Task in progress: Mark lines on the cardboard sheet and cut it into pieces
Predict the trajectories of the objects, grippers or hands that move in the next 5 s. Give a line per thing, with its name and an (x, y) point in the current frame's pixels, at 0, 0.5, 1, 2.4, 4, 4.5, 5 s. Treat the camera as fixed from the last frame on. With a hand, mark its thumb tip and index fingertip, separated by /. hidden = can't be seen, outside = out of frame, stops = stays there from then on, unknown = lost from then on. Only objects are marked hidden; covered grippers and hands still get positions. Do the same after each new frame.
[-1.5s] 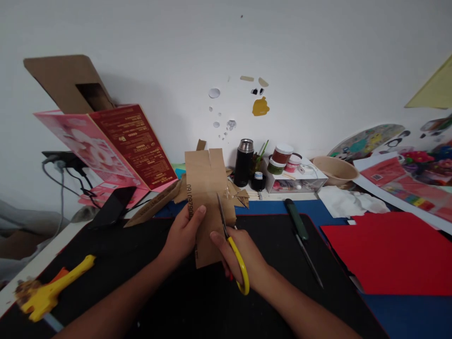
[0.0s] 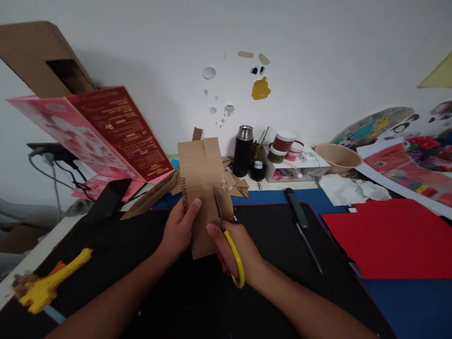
left hand: (202, 197)/(202, 196) (191, 180)/(197, 182) (196, 185)/(199, 187) (196, 186)/(202, 187) (192, 188)/(196, 189) (192, 188)/(195, 190) (193, 187)/(198, 187)
right hand: (206, 224)/(212, 246) (205, 223)/(215, 243) (197, 243)/(202, 237) (192, 254)/(202, 241) unknown

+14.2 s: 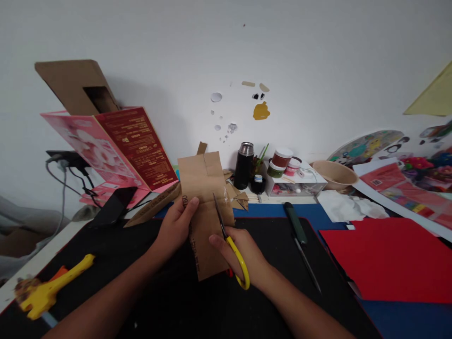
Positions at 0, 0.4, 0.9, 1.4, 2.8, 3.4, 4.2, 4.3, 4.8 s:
left hand: (200, 196)/(203, 199) (199, 196)/(201, 200) (198, 197)/(201, 199) (200, 196)/(201, 200) (201, 199)/(204, 203) (204, 199)/(204, 204) (201, 197)/(203, 202) (203, 198)/(204, 202) (206, 201)/(208, 206)
right hand: (207, 235)/(215, 250) (206, 235)/(216, 251) (206, 236)/(214, 250) (207, 236)/(216, 251) (207, 233)/(214, 254) (207, 235)/(209, 253) (201, 247)/(206, 249) (200, 251)/(206, 249) (207, 236)/(210, 248)

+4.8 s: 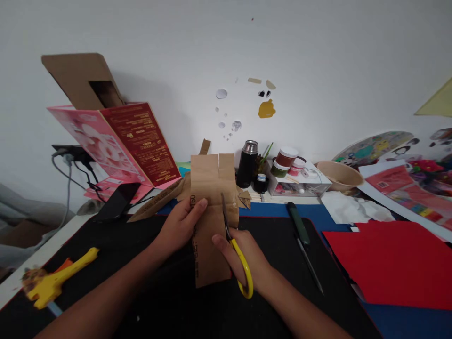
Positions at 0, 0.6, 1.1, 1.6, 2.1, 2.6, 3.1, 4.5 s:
right hand: (210, 234)/(212, 246) (211, 230)/(212, 249) (212, 230)/(213, 250) (211, 231)/(215, 253) (209, 235)/(214, 251) (202, 249)/(212, 255) (200, 256)/(212, 255) (210, 237)/(218, 253)

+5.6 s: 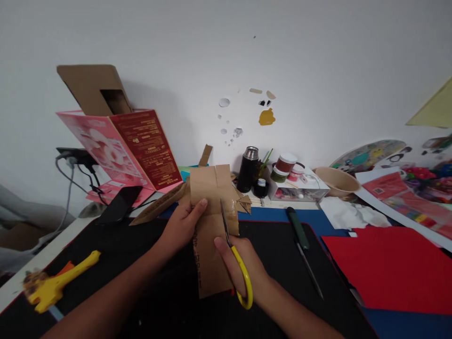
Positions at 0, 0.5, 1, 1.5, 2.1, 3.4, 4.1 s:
left hand: (212, 198)/(214, 202) (212, 199)/(210, 210) stops
right hand: (214, 236)/(216, 258) (213, 236)/(219, 259) (212, 241)/(216, 258) (208, 253)/(214, 259) (212, 239)/(221, 261) (214, 239)/(215, 261) (211, 246)/(217, 255)

